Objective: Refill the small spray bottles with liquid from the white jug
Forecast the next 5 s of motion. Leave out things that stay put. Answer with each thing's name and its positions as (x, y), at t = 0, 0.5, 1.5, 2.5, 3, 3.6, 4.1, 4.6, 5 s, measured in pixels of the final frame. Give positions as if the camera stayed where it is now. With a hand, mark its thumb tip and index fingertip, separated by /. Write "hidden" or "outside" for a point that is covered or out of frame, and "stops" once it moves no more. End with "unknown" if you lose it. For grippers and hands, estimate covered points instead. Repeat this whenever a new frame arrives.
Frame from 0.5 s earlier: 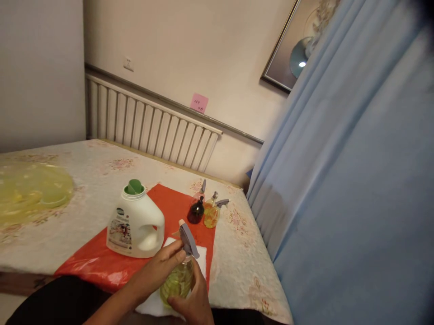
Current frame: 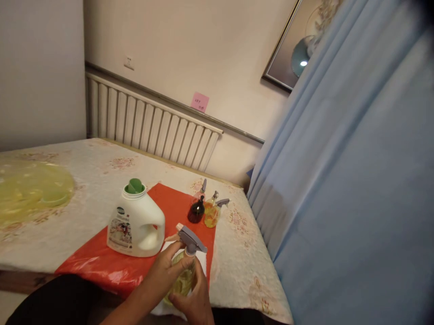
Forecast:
clear yellow-green ribbed bottle: (180, 283) (181, 278) (168, 299) (164, 304) (166, 302) (165, 302) (165, 304) (168, 300) (170, 297)
gray and pink trigger spray head with tube: (192, 240) (193, 241) (182, 258) (186, 261) (185, 255) (180, 258) (181, 257) (184, 251) (185, 250)
left hand: (193, 254)/(195, 246) (172, 243)/(172, 241) (186, 264)/(194, 260) (182, 266)/(191, 260) (185, 266)/(182, 259) (185, 268)/(181, 262) (181, 268)/(188, 261) (182, 261)/(187, 243) (170, 243)/(167, 236)
right hand: (173, 298)/(185, 254) (176, 296)/(188, 252) outside/(175, 266) outside/(170, 276) outside/(171, 269) outside/(168, 267) outside/(174, 264) outside/(172, 271) outside/(174, 270)

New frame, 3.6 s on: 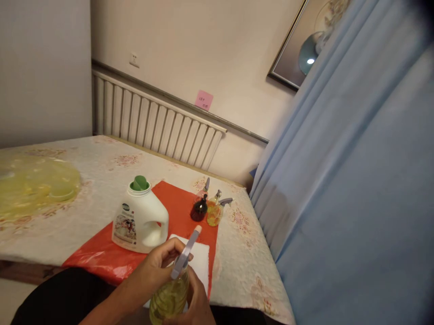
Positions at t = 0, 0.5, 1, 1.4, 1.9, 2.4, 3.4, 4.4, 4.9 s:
clear yellow-green ribbed bottle: (169, 299) (169, 301) (172, 297) (174, 294) (175, 292) (173, 300) hidden (170, 304) (170, 304)
gray and pink trigger spray head with tube: (184, 255) (185, 255) (188, 249) (189, 248) (188, 249) (187, 256) (186, 269) (188, 259) (189, 255)
left hand: (189, 266)/(185, 260) (186, 265)/(192, 259) (186, 259)/(191, 241) (174, 241)/(171, 233) (176, 250)/(174, 257) (174, 247)/(180, 243) (185, 271)/(188, 246) (191, 271)/(192, 262) (187, 262)/(194, 261)
right hand: outside/(172, 264) outside/(178, 262) (163, 324)/(176, 268) (165, 324)/(178, 267) (166, 317)/(180, 262) outside/(175, 266) unknown

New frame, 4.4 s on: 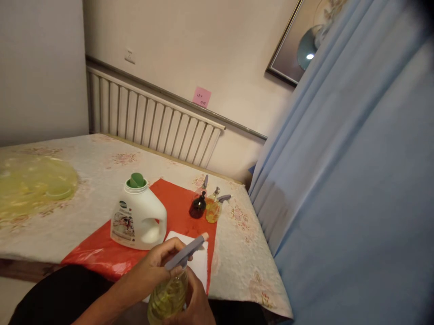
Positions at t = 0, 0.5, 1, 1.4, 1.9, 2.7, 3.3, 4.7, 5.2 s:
gray and pink trigger spray head with tube: (185, 255) (186, 251) (184, 247) (181, 251) (183, 249) (175, 259) (180, 255) (189, 249) (187, 252)
left hand: (187, 267)/(189, 258) (184, 257)/(191, 257) (177, 242)/(176, 241) (180, 245)/(183, 233) (167, 240)/(173, 254) (173, 258)/(183, 262) (176, 249)/(193, 250) (183, 258)/(183, 246) (181, 260)/(184, 254)

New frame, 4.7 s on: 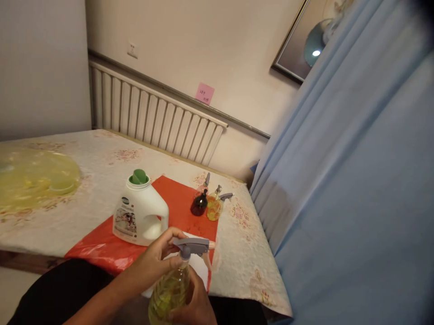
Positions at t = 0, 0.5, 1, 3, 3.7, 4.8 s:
gray and pink trigger spray head with tube: (192, 246) (190, 250) (189, 248) hidden (195, 250) (183, 225)
left hand: (186, 256)/(186, 243) (184, 258)/(187, 252) (186, 255)/(187, 251) unknown
right hand: outside/(171, 265) outside/(168, 270) outside/(168, 271) outside/(170, 270) (167, 320)/(177, 269) outside/(172, 267)

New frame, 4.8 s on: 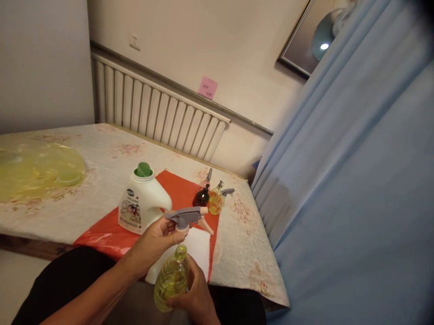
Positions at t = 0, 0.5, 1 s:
gray and pink trigger spray head with tube: (186, 217) (188, 210) (168, 194)
left hand: (188, 231)/(190, 216) (189, 225)/(190, 211) (171, 207)/(169, 202)

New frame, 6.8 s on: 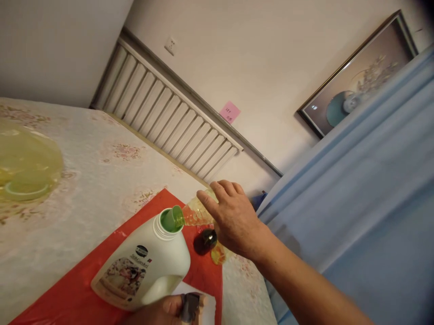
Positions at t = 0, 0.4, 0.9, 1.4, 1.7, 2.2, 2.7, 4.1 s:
clear yellow-green ribbed bottle: (200, 210) (231, 248) outside outside outside outside outside outside
gray and pink trigger spray head with tube: (191, 307) (191, 312) (226, 282) (274, 267) (275, 268) (262, 291) (245, 314) outside
left hand: outside/(204, 308) outside/(202, 307) (235, 308)/(227, 295) (289, 306)/(267, 270) (286, 303)/(268, 282) outside/(259, 300) outside/(245, 313) outside/(250, 303)
right hand: (218, 220)/(199, 195) (230, 267)/(229, 228) outside/(244, 311) outside outside outside outside outside

